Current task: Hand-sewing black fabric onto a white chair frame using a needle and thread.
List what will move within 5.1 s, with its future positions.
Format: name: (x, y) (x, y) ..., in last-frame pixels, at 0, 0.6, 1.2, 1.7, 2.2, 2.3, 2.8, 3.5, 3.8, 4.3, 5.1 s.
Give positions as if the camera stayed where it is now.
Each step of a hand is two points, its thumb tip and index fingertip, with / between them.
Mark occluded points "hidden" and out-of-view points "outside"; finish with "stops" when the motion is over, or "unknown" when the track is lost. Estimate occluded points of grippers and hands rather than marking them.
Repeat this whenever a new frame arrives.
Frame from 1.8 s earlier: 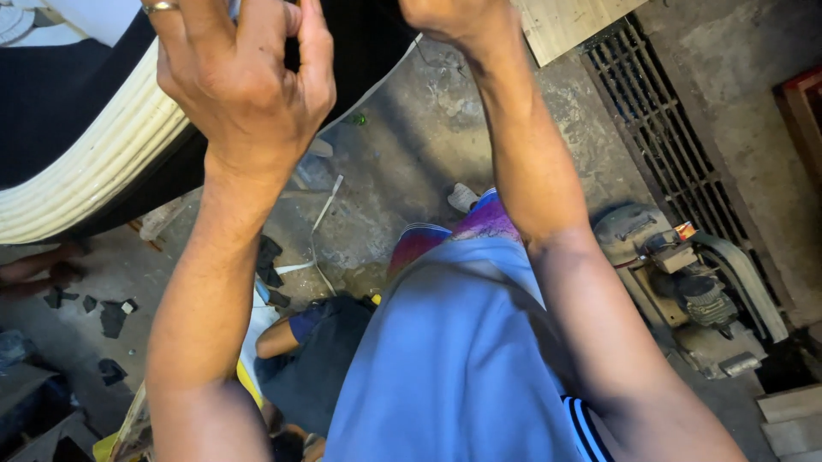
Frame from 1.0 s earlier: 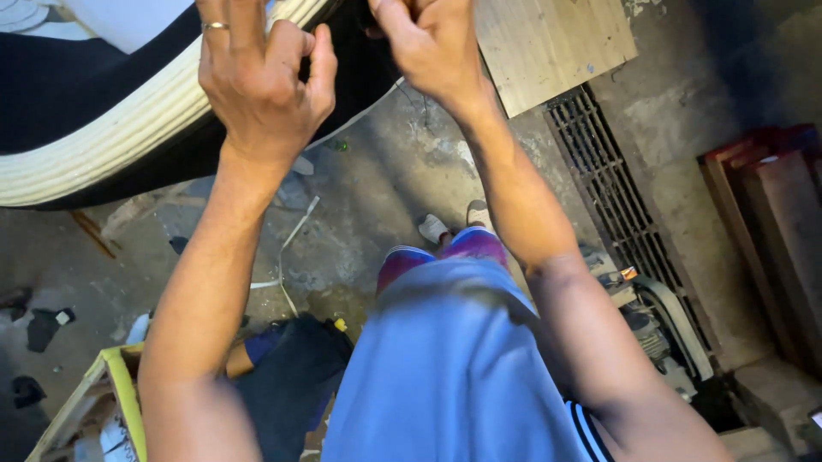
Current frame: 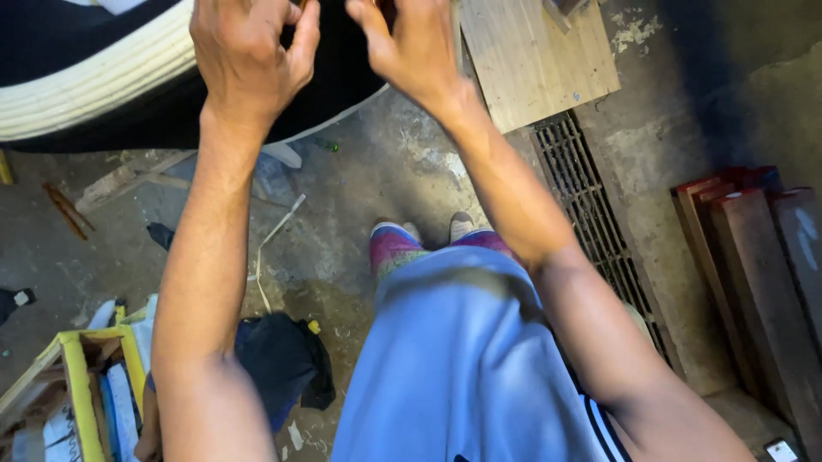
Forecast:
curved metal needle: hidden outside hidden hidden hidden (678, 346) hidden hidden hidden hidden hidden
black sewing thread: hidden hidden (319, 36) (372, 49) (382, 15) (646, 357) (337, 127) (368, 101) (368, 93) (367, 76) (371, 90)
left hand: (311, 1)/(281, 24) (267, 25)/(250, 43) (288, 40)/(273, 19) (371, 212)/(347, 229) (373, 132)/(362, 88) (385, 115)/(377, 61) (278, 120)/(254, 146) (311, 21)/(281, 29) (317, 8)/(297, 24) (309, 2)/(292, 29) (311, 4)/(297, 28)
right hand: (358, 5)/(374, 16) (334, 5)/outside (349, 144)/(362, 144) (729, 378)/(740, 369) (681, 354)/(689, 366) (747, 461)/(747, 451) (661, 239)/(666, 238) outside/(375, 14) outside/(397, 32) outside/(393, 31) outside/(376, 25)

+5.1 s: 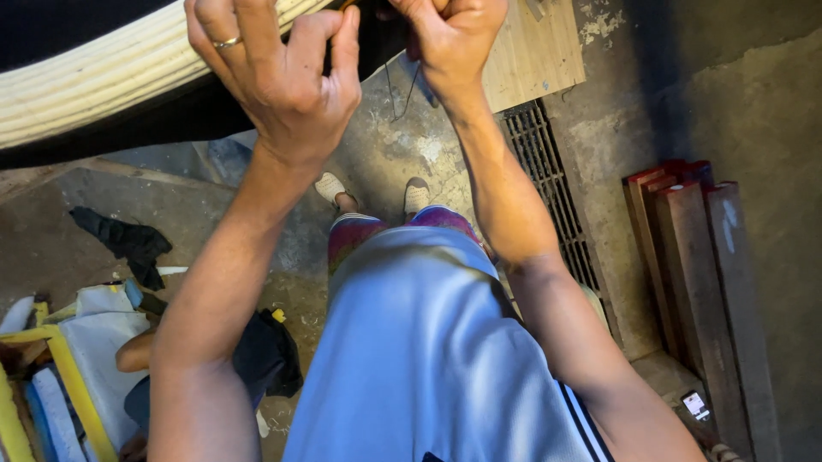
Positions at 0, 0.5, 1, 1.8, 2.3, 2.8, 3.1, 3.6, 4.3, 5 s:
curved metal needle: hidden outside outside hidden hidden hidden hidden (388, 17) hidden hidden
black sewing thread: (401, 100) (395, 107) (353, 125) (357, 125) (360, 125) outside (306, 172) (340, 52) hidden hidden
left hand: (348, 1)/(331, 29) (352, 4)/(329, 30) (279, 57)/(265, 52) (368, 137)/(408, 63) (341, 421)/(336, 408) (350, 127)/(318, 133) (259, 163)/(230, 190) (348, 260)/(349, 238) (319, 6)/outside outside
right hand: outside/(413, 28) outside (365, 7)/outside outside/(543, 449) (397, 249)/(412, 279) (633, 437)/(637, 451) (625, 250)/(634, 251) (401, 26)/(405, 31) outside/(370, 9) outside/(353, 34)

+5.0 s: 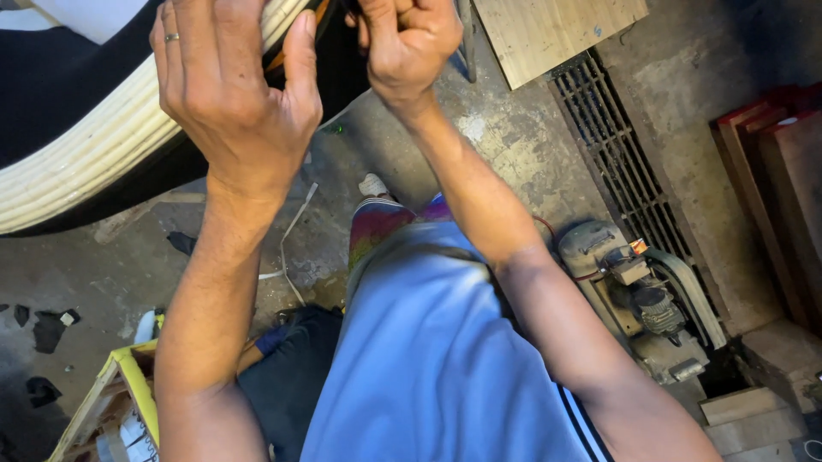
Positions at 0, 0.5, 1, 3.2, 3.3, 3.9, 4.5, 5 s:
black sewing thread: hidden hidden hidden hidden hidden (419, 157) (368, 81) (351, 73)
left hand: (302, 7)/outside (301, 6)/outside (294, 10)/outside (306, 386)/(343, 359) (376, 200)/(389, 151) (353, 145)/(332, 169) (298, 32)/(290, 48) (285, 16)/(279, 53)
right hand: outside/(364, 32) outside/(400, 30) outside/(382, 18) outside outside (769, 195)/(789, 191) outside outside

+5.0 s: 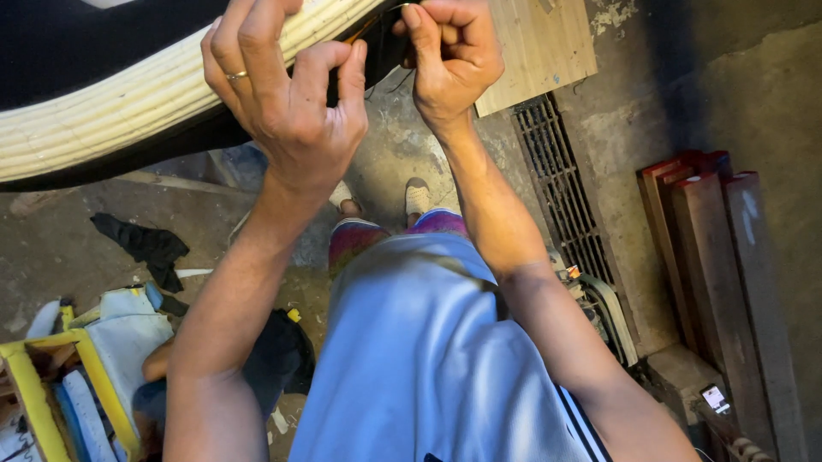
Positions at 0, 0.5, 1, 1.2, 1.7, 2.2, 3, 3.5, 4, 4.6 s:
curved metal needle: (403, 6) (400, 9) (394, 17) (411, 15) (375, 26) (382, 29) hidden hidden hidden hidden
black sewing thread: (392, 87) (395, 104) (402, 105) (400, 108) (376, 124) hidden hidden (401, 92) (397, 119) (393, 154)
left hand: (358, 31)/(342, 61) (355, 30)/(341, 62) (360, 32)/(344, 62) (358, 28)/(340, 59) (280, 79)/(279, 82) (222, 170)/(230, 153) (367, 172)/(367, 153) (364, 390)/(339, 385) (395, 147)/(438, 90) (364, 125)/(328, 149)
right hand: (415, 10)/(424, 17) (410, 9)/(421, 10) (403, 14)/(414, 15) (402, 38)/(412, 8) (384, 34)/(404, 17) (375, 51)/(418, 43) outside (542, 329)/(562, 299) outside (600, 172)/(616, 170)

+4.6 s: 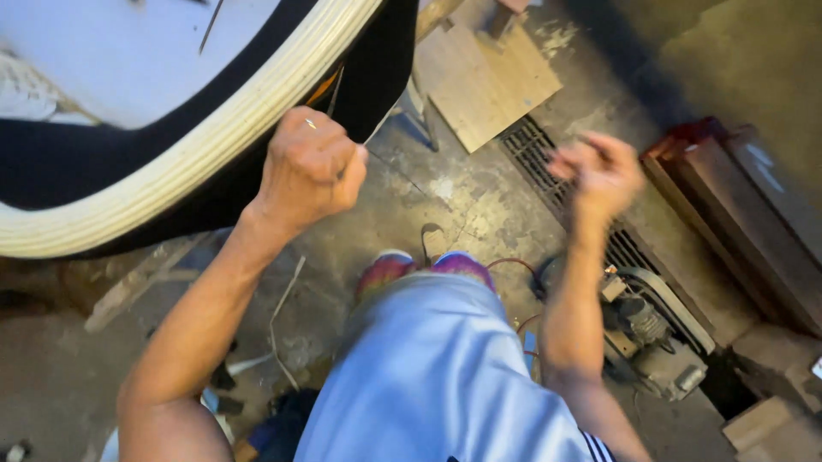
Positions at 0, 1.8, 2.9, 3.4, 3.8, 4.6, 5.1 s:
left hand: (361, 143)/(339, 170) (324, 81)/(278, 59) (326, 75)/(288, 69) (320, 77)/(273, 56) (316, 88)/(286, 85) (341, 117)/(301, 48) (260, 223)/(221, 184)
right hand: (574, 141)/(587, 135) (356, 62)/(356, 107) (364, 69)/(408, 90) (352, 83)/(360, 97) (372, 76)/(416, 95) (373, 58)/(368, 57) (334, 85)/(333, 86)

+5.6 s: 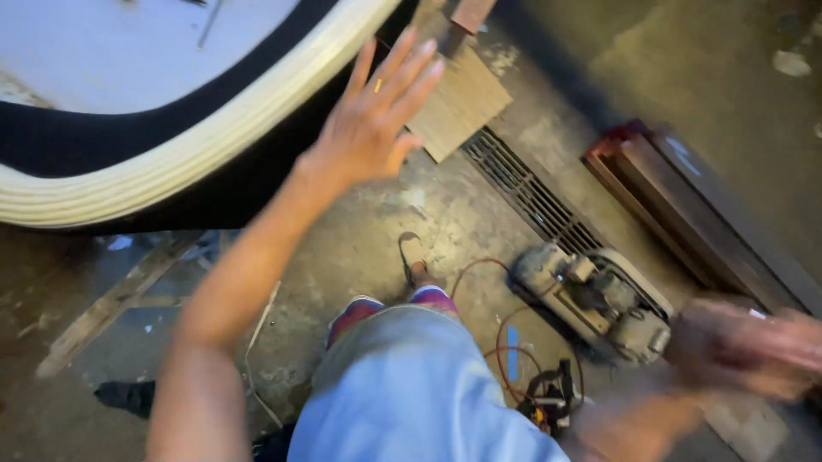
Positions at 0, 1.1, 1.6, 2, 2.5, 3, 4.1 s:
curved metal needle: hidden hidden (465, 68) (398, 36) (393, 36) (394, 34) (409, 35)
black sewing thread: hidden (367, 61) (446, 100) (395, 74) (389, 66) (399, 79) (423, 103)
left hand: (422, 140)/(440, 71) (395, 87)/(375, 125) (421, 76)/(425, 89) (373, 58)/(366, 73) (377, 53)/(367, 77) (376, 55)/(368, 77) (376, 44)/(367, 68)
right hand: (710, 311)/(775, 342) (734, 307)/(748, 306) (471, 64)/(473, 62) (407, 34)/(412, 36) (400, 34)/(407, 38) (401, 34)/(409, 34) (407, 50)/(414, 21)

